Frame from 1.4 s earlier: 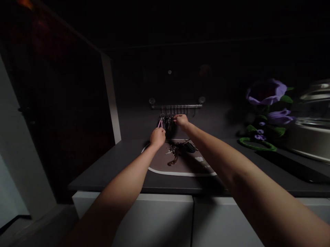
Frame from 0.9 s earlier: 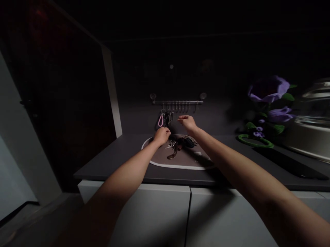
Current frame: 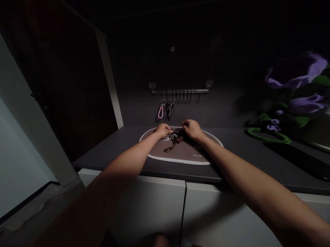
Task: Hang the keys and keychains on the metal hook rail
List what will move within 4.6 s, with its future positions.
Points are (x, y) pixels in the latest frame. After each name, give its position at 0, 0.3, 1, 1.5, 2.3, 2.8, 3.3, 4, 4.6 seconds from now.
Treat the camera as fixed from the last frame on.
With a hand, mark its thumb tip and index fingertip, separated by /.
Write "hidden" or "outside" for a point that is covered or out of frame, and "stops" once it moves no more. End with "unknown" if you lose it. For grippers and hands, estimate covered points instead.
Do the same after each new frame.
black-headed key on a ring: (175, 131) (174, 132) (173, 127) (174, 124) (178, 123) (180, 117) (179, 111) (177, 105) (177, 105)
left hand: (173, 132)/(171, 132) (174, 133)/(170, 134) (171, 123)/(169, 124) (174, 119)/(171, 120) (175, 120)/(173, 120) (172, 123)/(172, 124) (168, 122)/(169, 124) stops
right hand: (184, 126)/(181, 125) (183, 127)/(180, 126) (181, 127)/(178, 126) (176, 124)/(176, 121) (180, 119)/(180, 120) (181, 111)/(183, 113) unknown

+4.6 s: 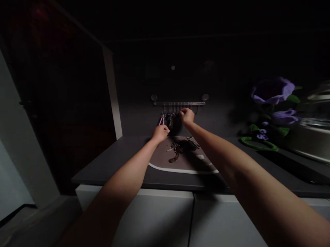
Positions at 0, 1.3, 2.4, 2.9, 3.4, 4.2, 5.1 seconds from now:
keychain with brown strap: (174, 158) (173, 156) (177, 148) (179, 144) (181, 141) (190, 126) hidden
left hand: (168, 131)/(169, 132) (173, 145)/(176, 145) (174, 133)/(174, 133) (177, 130)/(177, 130) (179, 128)/(178, 127) (174, 132)/(175, 132) (170, 135)/(172, 136)
right hand: (181, 112)/(179, 111) (184, 137)/(180, 135) (179, 134)/(177, 134) (178, 133)/(178, 133) (181, 129)/(179, 131) (187, 115)/(187, 117) unknown

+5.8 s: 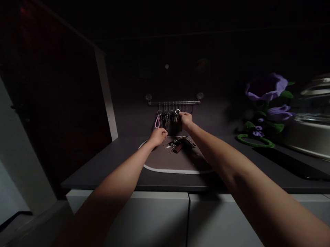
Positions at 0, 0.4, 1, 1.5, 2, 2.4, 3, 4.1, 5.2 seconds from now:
small silver keys: (170, 145) (170, 145) (170, 145) (170, 145) (173, 149) (173, 145) (174, 138) (181, 130) (180, 113)
left hand: (166, 134)/(168, 136) (167, 136)/(169, 137) (171, 140)/(174, 139) (173, 146)/(177, 144) (173, 143)/(174, 144) (172, 135)/(172, 136) (173, 130)/(172, 130) (172, 131)/(171, 131) (171, 135)/(172, 136)
right hand: (179, 112)/(178, 113) (178, 113)/(179, 114) (178, 117)/(179, 114) (180, 125)/(181, 119) (179, 132)/(179, 128) (176, 135)/(175, 132) (173, 132)/(173, 131) (180, 125)/(183, 126) (181, 109)/(181, 109)

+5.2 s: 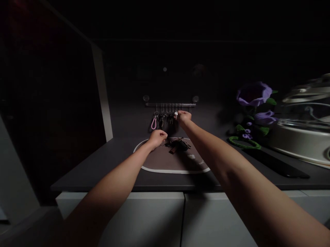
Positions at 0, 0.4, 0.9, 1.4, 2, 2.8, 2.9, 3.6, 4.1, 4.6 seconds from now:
left hand: (167, 136)/(168, 137) (167, 136)/(168, 136) (167, 136)/(168, 137) (166, 136)/(168, 136) (167, 141)/(172, 140) (164, 141)/(167, 142) (164, 140)/(166, 141) (167, 133)/(167, 133) (167, 130)/(166, 130) (168, 130)/(168, 129)
right hand: (178, 111)/(178, 111) (177, 113)/(178, 113) (179, 117)/(179, 115) (179, 120)/(179, 116) (182, 136)/(179, 131) (181, 139)/(176, 136) (181, 139)/(176, 136) (179, 138)/(174, 134) (179, 131)/(179, 126) (176, 133)/(173, 132)

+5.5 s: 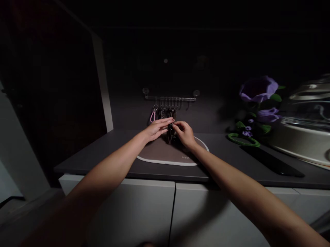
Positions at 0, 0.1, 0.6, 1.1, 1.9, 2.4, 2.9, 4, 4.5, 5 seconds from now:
keys with brown leather tag: (170, 134) (171, 133) (175, 131) (180, 116) stops
left hand: (171, 122)/(174, 118) (171, 122)/(174, 119) (168, 120)/(170, 118) (170, 130)/(171, 128) (168, 131)/(170, 130) (167, 133)/(170, 132) (169, 134)/(172, 133) (173, 131)/(175, 130) (174, 131)/(176, 129) (176, 130)/(178, 128)
right hand: (173, 125)/(173, 125) (174, 125)/(173, 125) (178, 119)/(177, 120) (183, 105)/(183, 106) (182, 107)/(181, 109) (182, 109)/(181, 110) unknown

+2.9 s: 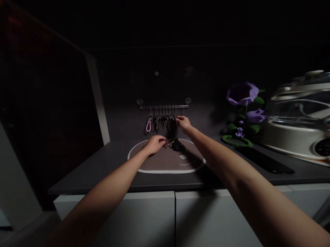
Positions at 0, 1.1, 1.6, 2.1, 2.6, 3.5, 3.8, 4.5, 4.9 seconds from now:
large key bunch with dark green fob: (177, 145) (176, 145) (175, 144) (176, 142) (175, 141) (170, 142) (169, 142) (171, 142) (174, 139)
left hand: (165, 142)/(168, 140) (169, 139)/(171, 137) (170, 138)/(171, 136) (172, 137)/(173, 134) (176, 135)/(175, 134) (169, 127)/(169, 131) (170, 127)/(170, 131) (173, 127)/(172, 130) (169, 126)/(169, 130)

